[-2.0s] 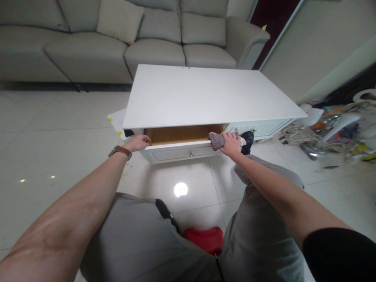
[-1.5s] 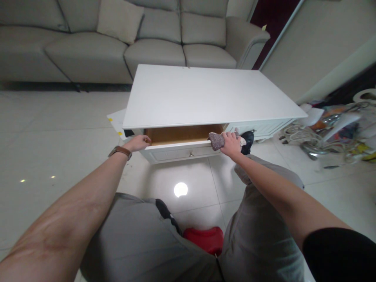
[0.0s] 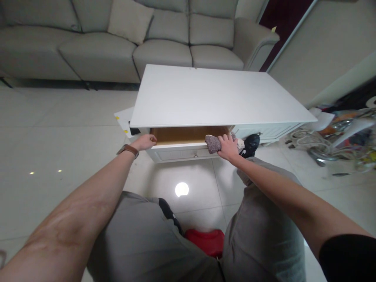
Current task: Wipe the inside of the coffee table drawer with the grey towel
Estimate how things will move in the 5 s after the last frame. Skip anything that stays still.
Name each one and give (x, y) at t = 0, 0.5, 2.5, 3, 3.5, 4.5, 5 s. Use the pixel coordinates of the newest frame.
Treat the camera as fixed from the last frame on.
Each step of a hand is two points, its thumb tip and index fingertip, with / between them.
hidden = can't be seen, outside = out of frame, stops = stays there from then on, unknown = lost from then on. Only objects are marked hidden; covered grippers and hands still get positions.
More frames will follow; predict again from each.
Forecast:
grey patterned towel: (220, 144) (172, 147) hidden (150, 159) (200, 121) (213, 145) (226, 143)
left hand: (155, 143)/(156, 143) (151, 134)/(154, 139) (156, 144)/(158, 147) (133, 132)/(137, 135) (142, 132)/(144, 135) (152, 136)/(153, 141) (166, 146)/(165, 143)
right hand: (218, 150)/(218, 139) (170, 151)/(169, 142) unknown

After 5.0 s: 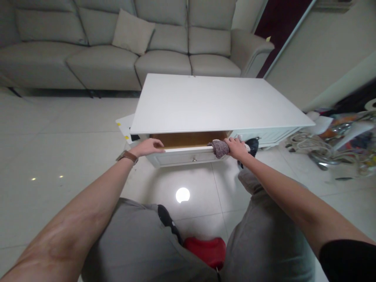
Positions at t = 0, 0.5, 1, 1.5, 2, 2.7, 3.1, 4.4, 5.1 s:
grey patterned towel: (225, 147) (230, 128) (248, 128) (234, 134) (220, 142) (213, 145) (200, 143) (206, 152) (201, 147)
white-fronted wooden drawer: (192, 149) (194, 145) (198, 140) (183, 138) stops
left hand: (165, 151)/(164, 149) (164, 149)/(166, 134) (165, 141)/(164, 123) (166, 137)/(165, 121) (165, 136)/(164, 123) (217, 166)/(219, 147) (195, 137)/(202, 136) (201, 155)/(203, 150) (193, 135)/(200, 137)
right hand: (227, 153)/(224, 141) (228, 137)/(229, 131) (258, 119)/(242, 116) (243, 127)/(232, 127) (228, 134)/(222, 135) (218, 134)/(208, 138) (207, 148)/(205, 137) (216, 138)/(212, 140) (205, 158)/(195, 145)

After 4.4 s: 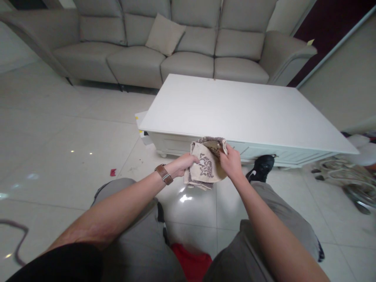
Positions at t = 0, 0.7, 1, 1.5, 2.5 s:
grey patterned towel: (207, 162) (202, 157) (196, 160) (208, 157) (243, 122)
left hand: (201, 165)/(204, 159) (196, 142)/(203, 146) (202, 157)/(204, 151) (196, 147)/(198, 138) (197, 152)/(202, 149)
right hand: (220, 150)/(216, 150) (203, 169)/(195, 153) (208, 161)/(202, 151) (212, 162)/(208, 150) (242, 158)/(243, 157)

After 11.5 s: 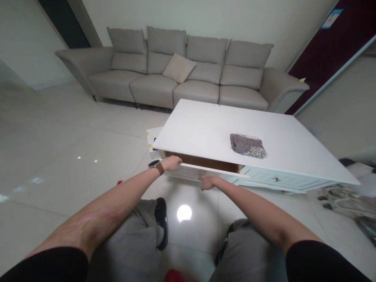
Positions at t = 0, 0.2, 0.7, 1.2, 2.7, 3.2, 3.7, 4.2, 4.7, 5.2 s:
grey patterned towel: (247, 146) (247, 146) (247, 146) (247, 146) (247, 146) (245, 147) (226, 167) (222, 179) stops
white-fronted wooden drawer: (200, 169) (201, 171) (205, 182) (207, 188) (197, 192) stops
left hand: (178, 168)/(182, 164) (177, 169)/(181, 167) (176, 178)/(179, 175) (176, 184)/(178, 181) (202, 196)/(203, 189) (203, 194)/(204, 189) (218, 169)/(211, 146) (220, 166)/(221, 163) (222, 167)/(224, 165) (223, 168)/(224, 165)
right hand: (202, 188)/(198, 181) (210, 178)/(205, 174) (232, 189)/(232, 188) (234, 196)/(233, 196) (240, 157)/(240, 149) (242, 152)/(242, 149) (244, 160)/(241, 157) (241, 167)/(235, 166) (237, 166)/(236, 163) (237, 167)/(236, 163)

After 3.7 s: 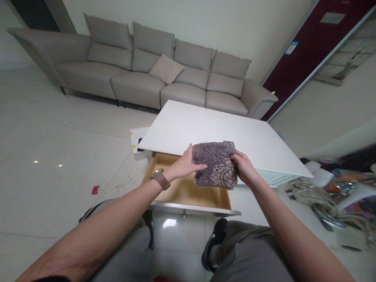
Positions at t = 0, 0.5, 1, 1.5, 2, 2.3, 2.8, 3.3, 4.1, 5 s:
grey patterned towel: (214, 164) (211, 176) stops
left hand: (207, 167)/(200, 146) (209, 164)/(210, 161) (211, 165)/(212, 163) stops
right hand: (229, 158)/(227, 156) (227, 164)/(222, 164) (223, 164)/(222, 161) (224, 164)/(223, 161) (223, 165)/(222, 161) stops

